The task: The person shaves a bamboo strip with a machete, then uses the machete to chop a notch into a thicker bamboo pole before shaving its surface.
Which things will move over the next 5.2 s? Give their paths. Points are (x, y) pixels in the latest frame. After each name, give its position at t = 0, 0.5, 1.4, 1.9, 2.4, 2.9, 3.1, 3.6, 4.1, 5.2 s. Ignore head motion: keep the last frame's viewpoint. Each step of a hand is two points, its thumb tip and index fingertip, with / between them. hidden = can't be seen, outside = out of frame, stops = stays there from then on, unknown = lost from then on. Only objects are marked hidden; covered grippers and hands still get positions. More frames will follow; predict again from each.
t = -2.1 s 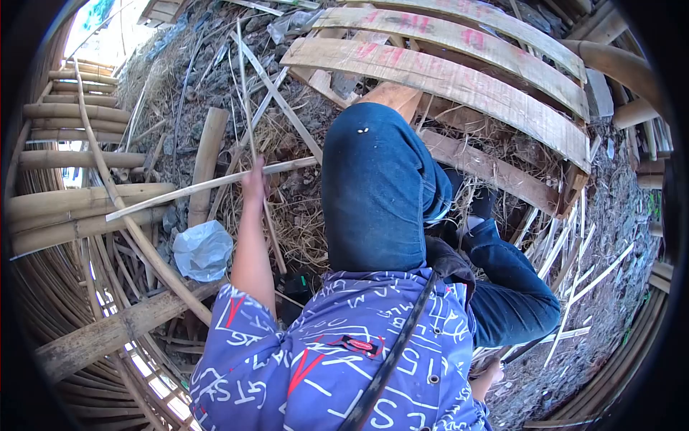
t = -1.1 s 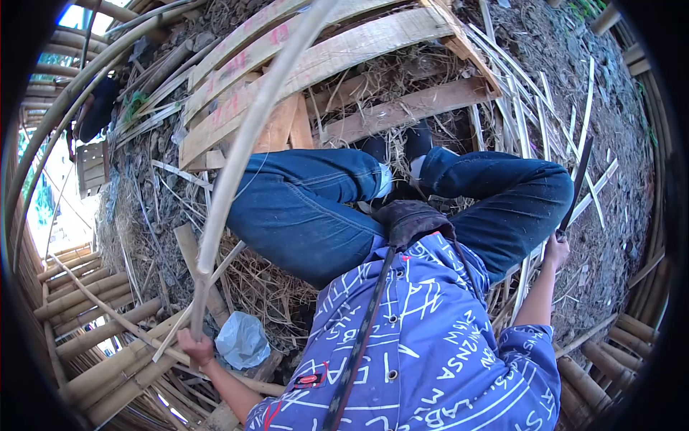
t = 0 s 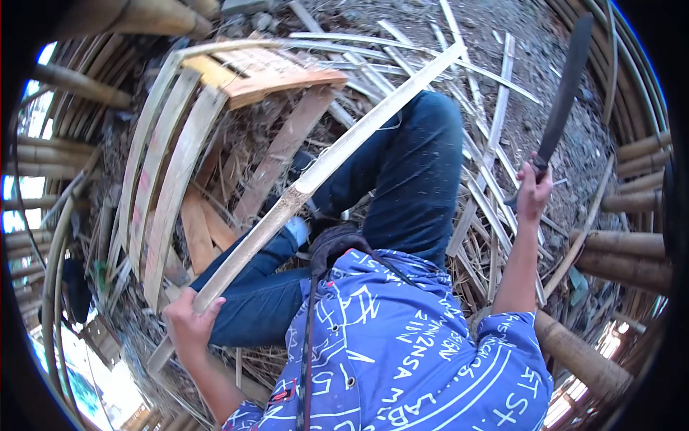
long bamboo strip: (328, 164) (426, 158) (437, 126) (445, 118) (445, 96) (447, 100) (451, 96) (453, 101) (426, 134) (441, 105)
machete: (562, 102) (427, 29) outside outside (347, 21) (340, 61) (342, 62) (340, 79) (347, 99) (342, 112)
left hand: (225, 296)/(194, 305) (331, 255)/(298, 260) (305, 272)/(298, 277) (324, 263)/(317, 273) (337, 248)/(332, 262) (344, 244)/(334, 256) (347, 243)/(337, 256) (348, 241)/(336, 257) (348, 246)/(337, 259) (349, 234)/(333, 254)
right hand: (526, 158)/(530, 151) (487, 150)/(502, 128) (473, 119)/(481, 110) (464, 125)/(471, 120) (459, 134)/(468, 113) (449, 138)/(458, 128) (450, 135)/(463, 129) (456, 135)/(467, 123) (464, 112)/(482, 114) (467, 136)/(477, 126)

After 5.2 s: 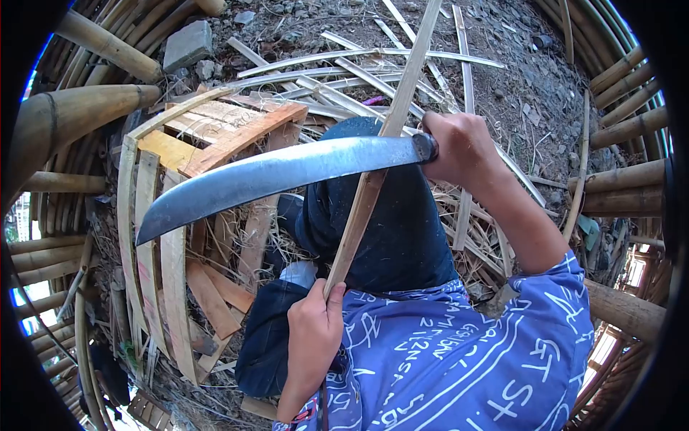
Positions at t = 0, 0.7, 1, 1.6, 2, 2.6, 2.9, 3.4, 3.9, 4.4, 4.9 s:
long bamboo strip: (393, 127) (382, 149) (381, 138) (375, 146) (337, 131) (357, 134) (353, 128) (362, 131) (359, 149) (346, 162) (349, 148)
machete: (301, 165) (320, 131) (360, 65) (378, 51) (341, 43) (321, 90) outside (357, 14) (336, 112) (420, 13) outside
left hand: (339, 279)/(332, 297) (337, 289)/(332, 303) (332, 301)/(329, 313) (317, 330)/(318, 339) (299, 314)/(304, 324) (309, 312)/(309, 327) (304, 324)/(305, 334) (296, 350)/(298, 357) (294, 359)/(293, 353) (292, 368)/(292, 372) (294, 372)/(293, 376)
right hand: (428, 148)/(436, 135) (448, 107)/(454, 102) (470, 85)/(472, 84) (480, 68)/(482, 67) (461, 74)/(468, 77) (448, 85)/(452, 83) (463, 56)/(469, 62) (465, 72)/(471, 72) (460, 93)/(470, 96) (469, 66)/(470, 68) (455, 62)/(456, 63)

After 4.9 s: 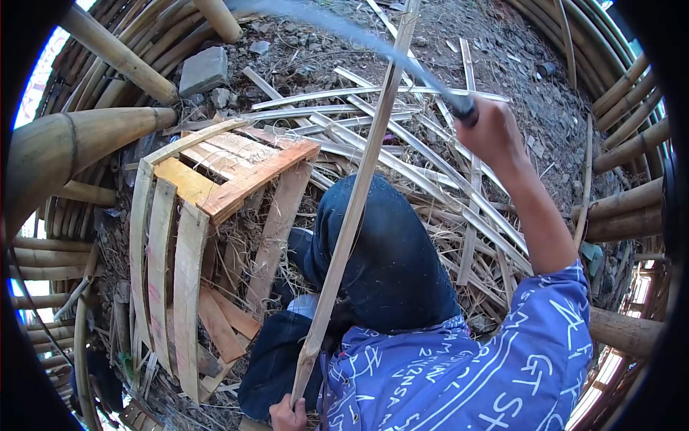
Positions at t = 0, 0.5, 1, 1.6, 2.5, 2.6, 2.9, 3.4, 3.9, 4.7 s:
long bamboo strip: (361, 189) (346, 204) (346, 200) (398, 229) (406, 181) (409, 171) (412, 171) (401, 185) (254, 170) (296, 187)
machete: (371, 41) (410, 39) (364, 56) (475, 58) (306, 191) (313, 170) (314, 183) (439, 99) (315, 91) (483, 79)
left hand: (301, 395)/(299, 399) (290, 402)/(288, 408) (285, 407)/(280, 409) (296, 402)/(287, 399) (358, 307)/(332, 312) (362, 303)/(332, 310) (361, 298)/(336, 310) (360, 306)/(334, 315) (271, 305)/(274, 314) (303, 331)/(295, 334)
right hand: (462, 110)/(463, 111) (466, 97)/(470, 101) (466, 89)/(468, 92) (471, 128)/(477, 137) (433, 221)/(440, 212) (434, 212)/(442, 203) (436, 198)/(447, 190) (466, 146)/(466, 149) (371, 198)/(395, 188) (454, 183)/(475, 193)

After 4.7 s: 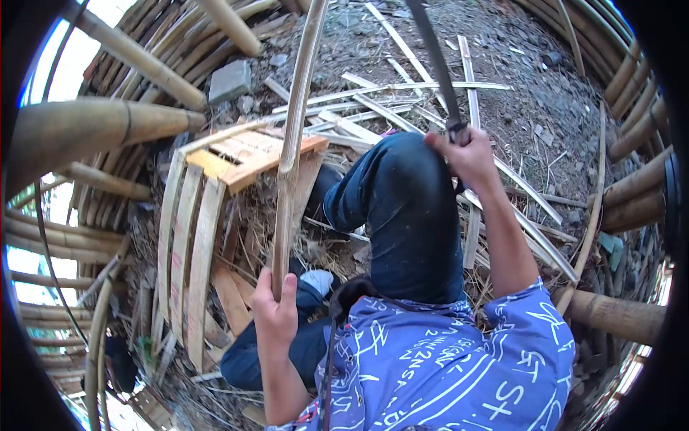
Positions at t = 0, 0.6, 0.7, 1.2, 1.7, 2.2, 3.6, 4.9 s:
long bamboo strip: (291, 151) (307, 129) (312, 132) (392, 144) (394, 165) (389, 161) (378, 162) (381, 165)
machete: (436, 54) (395, 74) (370, 67) (349, 83) (322, 128) (429, 57) (426, 55) (440, 46)
left hand: (290, 268)/(287, 278) (299, 242)/(293, 253) (302, 240)/(296, 253) (352, 252)/(331, 256) (351, 259)/(328, 267) (346, 268)/(324, 278) (339, 277)/(318, 288) (334, 293)/(314, 302)
right hand: (424, 143)/(450, 155) (399, 167)/(426, 163) (400, 138)/(422, 148) (432, 169)/(445, 168) (434, 158)/(438, 148) (463, 94)/(465, 94) (454, 75)/(456, 73) (467, 75)/(470, 76)

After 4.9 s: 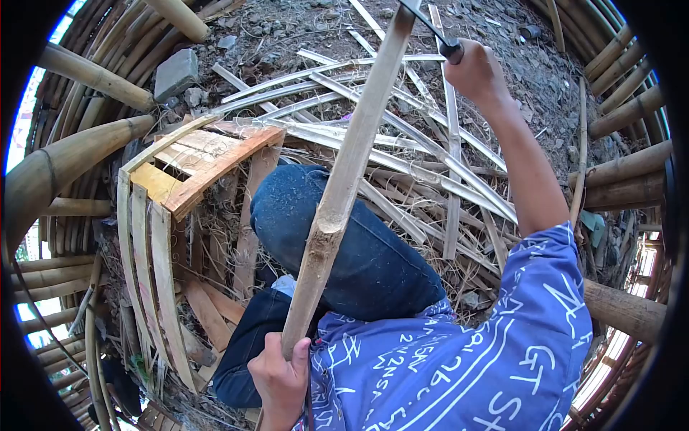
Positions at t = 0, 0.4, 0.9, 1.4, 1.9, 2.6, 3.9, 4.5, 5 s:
long bamboo strip: (348, 172) (353, 170) (352, 174) (351, 181) (347, 185) (358, 190) (352, 189) (344, 200) (346, 195)
machete: (420, 16) (406, 21) (425, 7) (345, 36) (333, 35) (311, 81) (395, 28) (362, 37) (347, 60)
left hand: (309, 335)/(288, 342) (304, 336)/(284, 344) (291, 352)/(276, 354) (286, 368)/(274, 370) (288, 373)/(278, 375) (285, 370)/(272, 373) (282, 374)/(268, 378) stops
right hand: (454, 52)/(456, 54) (454, 54)/(455, 55) (459, 46)/(464, 47) (464, 61)/(468, 64) (447, 84)/(449, 83) (451, 89)/(449, 81) (458, 92)/(456, 89) (465, 94)/(466, 92) (464, 99)/(466, 96)

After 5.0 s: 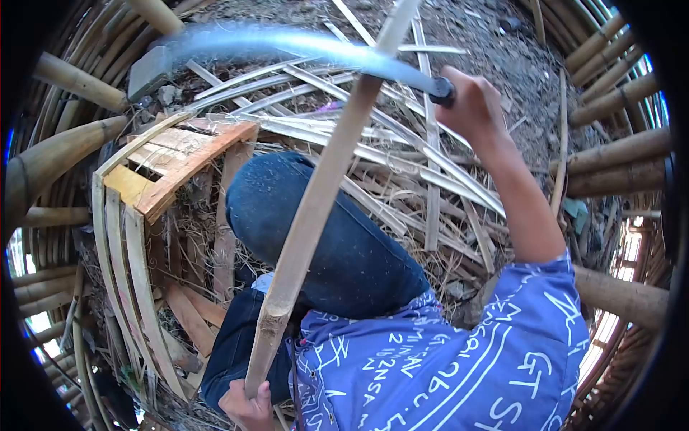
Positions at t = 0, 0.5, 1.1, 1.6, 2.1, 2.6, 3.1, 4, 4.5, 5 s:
long bamboo strip: (323, 189) (322, 205) (328, 213) (310, 211) (318, 158) (325, 153) (329, 154) (329, 152) (334, 157) (323, 175)
machete: (323, 47) (438, 25) (431, 39) (424, 37) (209, 92) (222, 157) (375, 51) (216, 200) (362, 126) (222, 150)
left hand: (268, 379)/(252, 385) (250, 381)/(233, 391) (257, 379)/(232, 386) (260, 354)/(238, 357) (288, 305)/(263, 315) (295, 300)/(270, 315) (294, 302)/(270, 313) (298, 301)/(276, 312) stops
right hand: (446, 86)/(447, 83) (466, 70)/(470, 68) (451, 101)/(454, 98) (402, 159)/(408, 157) (365, 198)/(371, 189) (374, 172)/(378, 161) (407, 118)/(404, 118) (360, 176)/(371, 156) (383, 168)/(384, 164) (372, 149)/(374, 138)

